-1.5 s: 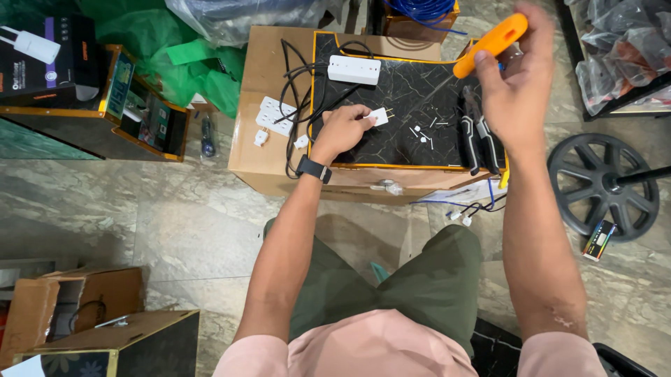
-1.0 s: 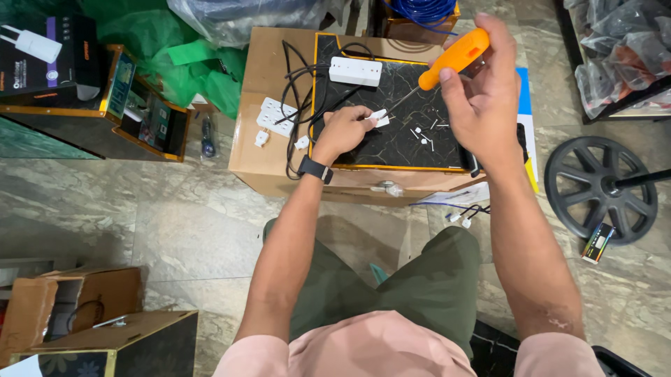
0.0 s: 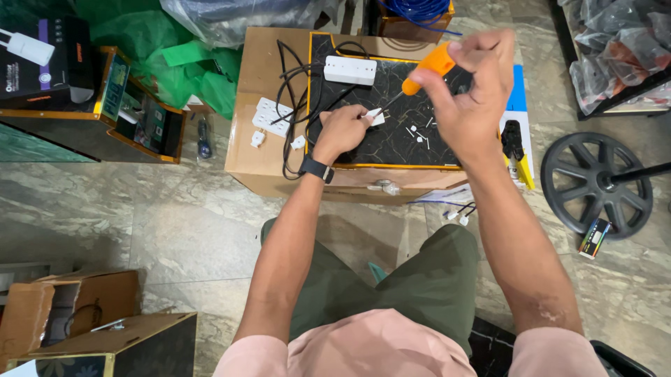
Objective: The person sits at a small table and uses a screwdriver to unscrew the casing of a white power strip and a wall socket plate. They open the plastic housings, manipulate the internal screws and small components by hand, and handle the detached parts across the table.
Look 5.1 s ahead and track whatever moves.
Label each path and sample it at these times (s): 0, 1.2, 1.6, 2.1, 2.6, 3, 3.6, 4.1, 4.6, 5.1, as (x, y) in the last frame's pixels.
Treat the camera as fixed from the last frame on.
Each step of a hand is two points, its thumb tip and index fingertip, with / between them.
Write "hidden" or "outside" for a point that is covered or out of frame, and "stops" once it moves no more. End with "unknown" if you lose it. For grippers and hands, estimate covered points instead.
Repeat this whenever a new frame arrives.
right hand: (413, 71)/(452, 51) (418, 74)/(451, 57) (427, 72)/(451, 57) (422, 75)/(445, 62) (419, 80)/(452, 57) (429, 73)/(462, 56) (434, 84)/(455, 60) (424, 83)/(458, 60) (414, 76)/(457, 61) (416, 67)/(456, 36)

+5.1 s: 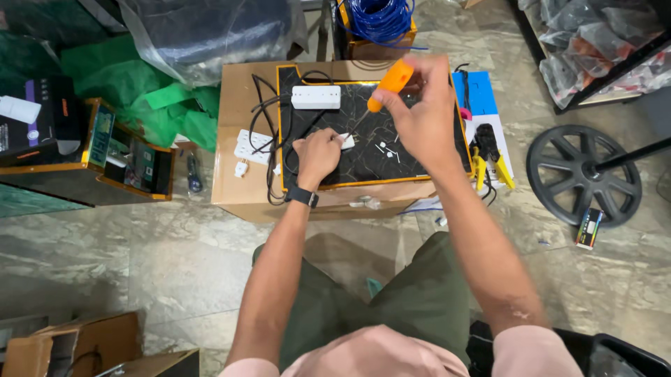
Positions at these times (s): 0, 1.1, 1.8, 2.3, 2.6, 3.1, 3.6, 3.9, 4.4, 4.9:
orange-handled screwdriver: (379, 102) (431, 134) stops
white power strip with black cord: (316, 97) (316, 97) (309, 95) (312, 55) (252, 7) (285, 49) (294, 66) (262, 39) (300, 44) (318, 76)
white two-pin plug: (346, 141) (352, 148) (352, 148) (352, 148) (352, 148) (332, 174) hidden hidden hidden hidden
left hand: (339, 137)/(337, 140) (337, 132)/(332, 115) (293, 105)/(284, 90) (296, 92)/(302, 93) (260, 55)/(272, 63) (254, 72)/(275, 84) (306, 84)/(325, 90) (281, 64)/(303, 59) (286, 58)/(300, 66) (340, 89)/(349, 117)
right hand: (375, 90)/(406, 59) (420, 148)/(433, 128) (386, 148)/(395, 126) (326, 147)/(329, 129) (313, 174)/(313, 164) (315, 116)/(319, 116) (327, 80)/(330, 65) (321, 100)/(317, 123) (331, 144)/(330, 157) (343, 100)/(343, 99)

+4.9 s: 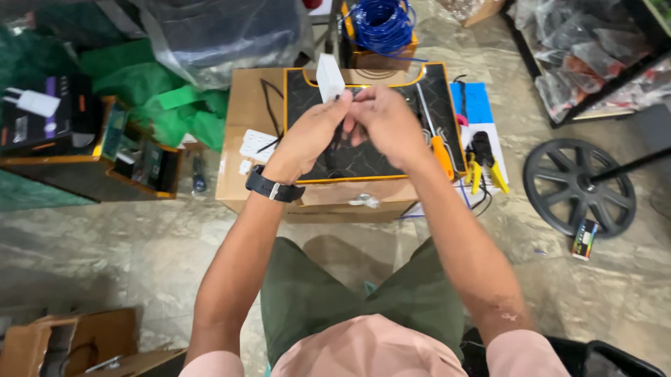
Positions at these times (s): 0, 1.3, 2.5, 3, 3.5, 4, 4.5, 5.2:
white power strip with black cord: (330, 78) (627, 78) (562, 124) (488, 138) (479, 88) stops
left hand: (348, 93)/(356, 120) (615, 122)/(601, 148) (343, 93)/(340, 97) (345, 112)/(342, 115) (346, 113)/(345, 117) (351, 109)/(348, 113) (356, 101)/(355, 102) (366, 150)/(368, 139)
right hand: (351, 104)/(351, 103) (641, 100)/(580, 83) (525, 146)/(513, 152) (467, 165)/(464, 167) (470, 116)/(478, 108) (452, 124)/(456, 115) (408, 139)/(407, 134) (378, 152)/(385, 135)

